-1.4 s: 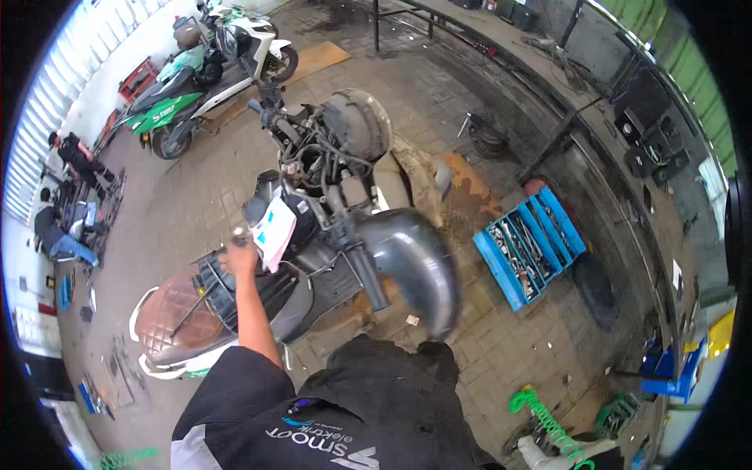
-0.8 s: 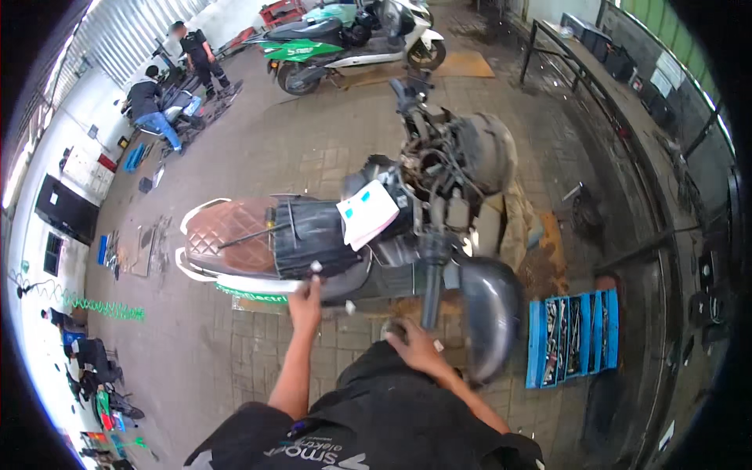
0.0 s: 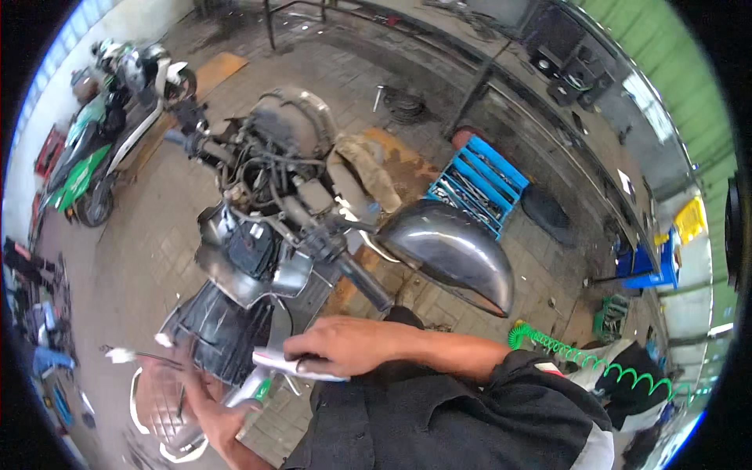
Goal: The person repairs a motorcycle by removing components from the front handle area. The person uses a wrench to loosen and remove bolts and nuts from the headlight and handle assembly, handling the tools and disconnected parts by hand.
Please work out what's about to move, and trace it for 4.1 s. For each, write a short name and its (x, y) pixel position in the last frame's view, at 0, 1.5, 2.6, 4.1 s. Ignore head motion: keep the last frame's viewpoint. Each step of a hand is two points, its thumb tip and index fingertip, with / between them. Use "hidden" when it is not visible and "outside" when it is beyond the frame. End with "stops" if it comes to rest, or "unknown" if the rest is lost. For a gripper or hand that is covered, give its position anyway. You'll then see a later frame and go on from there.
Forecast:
folded white paper: (294, 365) (316, 371) (323, 243) hidden
black wire with white connector: (143, 357) (263, 331) (293, 385) hidden
left hand: (250, 386)/(194, 341) (301, 369)/(280, 344) (286, 368)/(285, 366) (454, 271)/(441, 272)
right hand: (302, 371)/(295, 359) (333, 366)/(332, 358) (327, 241)/(330, 253) (473, 228)/(476, 221)

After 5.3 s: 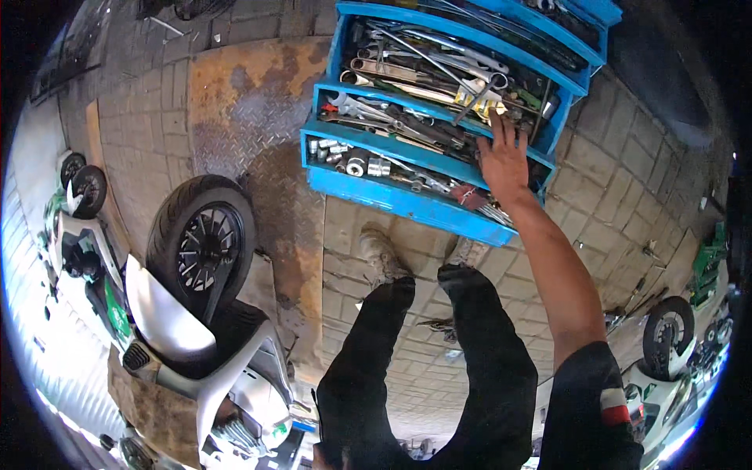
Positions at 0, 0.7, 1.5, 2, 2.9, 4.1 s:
left hand: (342, 450)/(317, 437) (347, 450)/(333, 444) (347, 451)/(324, 443) (341, 449)/(332, 446) stops
right hand: (479, 151)/(480, 141) (381, 116)/(370, 106) (436, 140)/(431, 133) (434, 138)/(426, 114) (417, 121)/(408, 88) (412, 119)/(396, 105)

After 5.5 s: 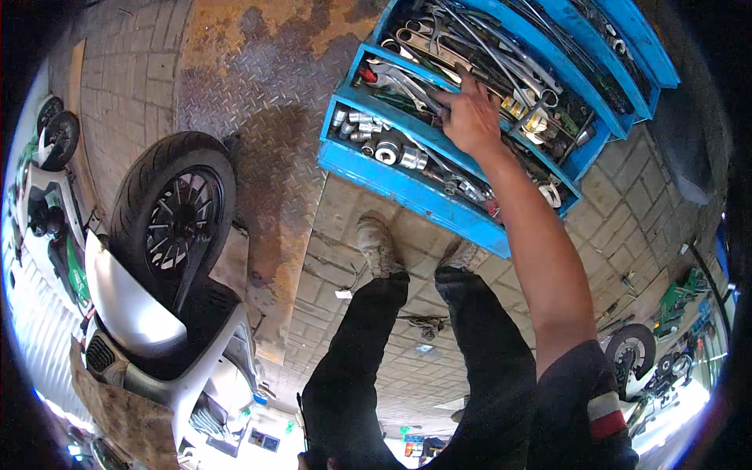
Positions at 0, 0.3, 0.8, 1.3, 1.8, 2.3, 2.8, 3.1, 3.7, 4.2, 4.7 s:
black wire with white connector: hidden hidden hidden hidden (317, 467) (103, 450) (110, 405) (118, 462) (139, 465) (107, 409) (114, 413)
short wire with white connector: hidden hidden hidden hidden (344, 463) outside outside outside hidden hidden hidden
small steel wrench: hidden hidden (400, 71) (403, 61) (417, 445) (501, 396) hidden hidden hidden hidden hidden
left hand: (326, 456)/(322, 454) (329, 458)/(322, 457) (349, 457)/(326, 447) (356, 452)/(335, 441) outside/(343, 461) outside/(119, 461) (126, 419)/(119, 411) outside/(135, 465) outside/(152, 469) (118, 419)/(120, 416) (126, 427)/(132, 428)
right hand: (449, 116)/(434, 94) (408, 91)/(394, 83) (399, 88)/(404, 80) (393, 66)/(396, 43) (391, 435)/(391, 427) (443, 418)/(454, 340) (80, 384)/(82, 317) unknown

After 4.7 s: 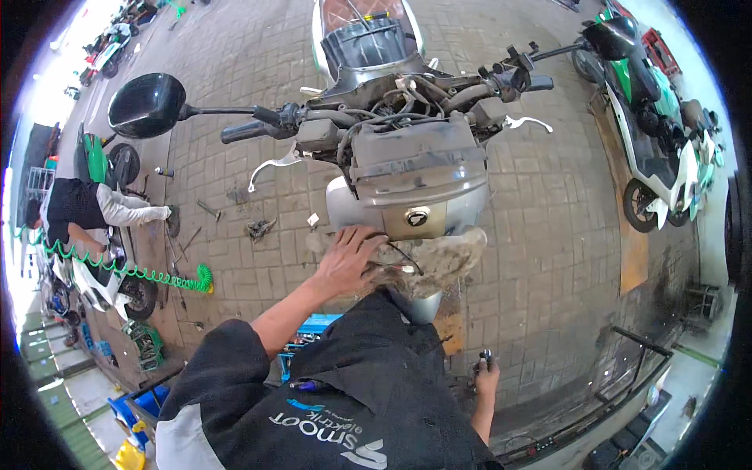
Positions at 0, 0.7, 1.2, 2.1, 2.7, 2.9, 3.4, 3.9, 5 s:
short wire with white connector: hidden (337, 252) (385, 280) hidden hidden hidden hidden hidden hidden
small steel wrench: (486, 361) (460, 387) (431, 369) (361, 257) (312, 149) (353, 138) (362, 139) (314, 198) (339, 192)
silver brake lever: (270, 164) (270, 164) (270, 164) (291, 172) (308, 171) hidden hidden hidden (261, 178)
left hand: (378, 271)/(383, 239) (307, 222)/(324, 213) (390, 273)/(408, 263) (313, 175)/(305, 175) (325, 177)/(325, 174) (327, 178)/(330, 174) (319, 171)/(323, 187) (316, 171)/(322, 189) (316, 144)/(309, 183)
right hand: (482, 359)/(481, 356) (455, 383)/(457, 378) (428, 364)/(431, 360) (350, 256)/(359, 259) (312, 157)/(321, 135) (365, 154)/(364, 125) (356, 156)/(362, 127) (324, 209)/(334, 166) (338, 203)/(360, 152)

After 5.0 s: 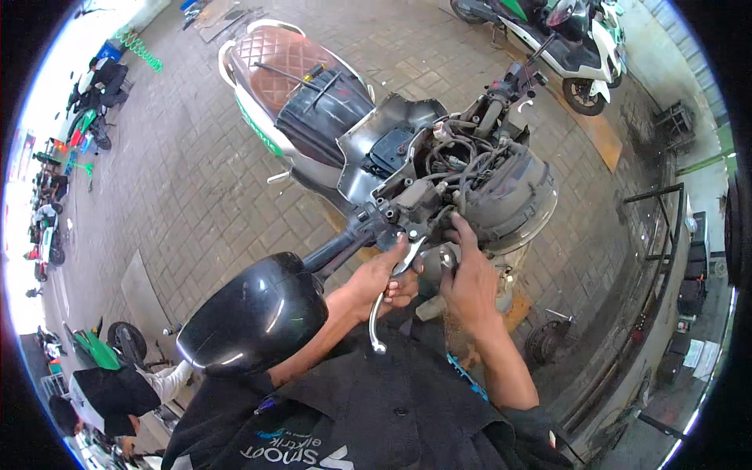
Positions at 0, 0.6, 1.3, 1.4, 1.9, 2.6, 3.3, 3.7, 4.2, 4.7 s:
small steel wrench: (448, 260) (432, 255) (441, 253) (441, 251) (438, 251) (459, 278) (416, 267) (413, 261) (414, 249) (429, 239)
silver brake lever: (383, 296) (368, 287) (384, 298) (385, 298) (391, 322) (372, 286) (343, 302) (336, 293) (333, 285) (328, 293)
left hand: (399, 233)/(418, 270) (389, 241)/(386, 265) (405, 236)/(408, 257) (407, 236)/(415, 259) (410, 269)/(418, 294) (395, 287)/(380, 287) (386, 245)/(379, 283) (379, 238)/(377, 276) (377, 221)/(378, 269) (373, 212)/(385, 254)
right hand: (446, 268)/(447, 217) (433, 261)/(442, 221) (438, 257)/(445, 244) (437, 255)/(446, 243) (431, 254)/(442, 246) (458, 287)/(457, 282) (427, 292)/(425, 266) (427, 293)/(424, 264) (425, 271)/(424, 253) (442, 259)/(445, 245)

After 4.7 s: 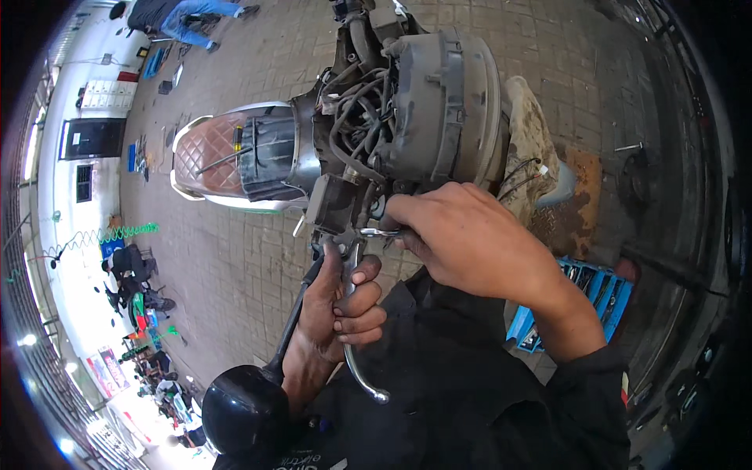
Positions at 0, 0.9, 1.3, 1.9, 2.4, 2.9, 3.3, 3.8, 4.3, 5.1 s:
small steel wrench: (381, 234) (379, 229) (379, 228) (389, 228) (369, 233) (383, 242) (381, 248) (383, 253) (386, 255) (369, 233)
left hand: (323, 242)/(353, 279) (328, 234)/(360, 275) (321, 237)/(341, 269) (326, 235)/(347, 267) (327, 232)/(355, 260) (326, 234)/(350, 259) (322, 235)/(346, 258) unknown
right hand: (412, 242)/(404, 224) (408, 254)/(398, 239) (389, 250)/(388, 232) (413, 249)/(414, 231) (388, 225)/(352, 201) (379, 223)/(371, 214) (369, 227)/(370, 216) (372, 230)/(373, 219) (367, 228)/(379, 216) (373, 222)/(346, 200)

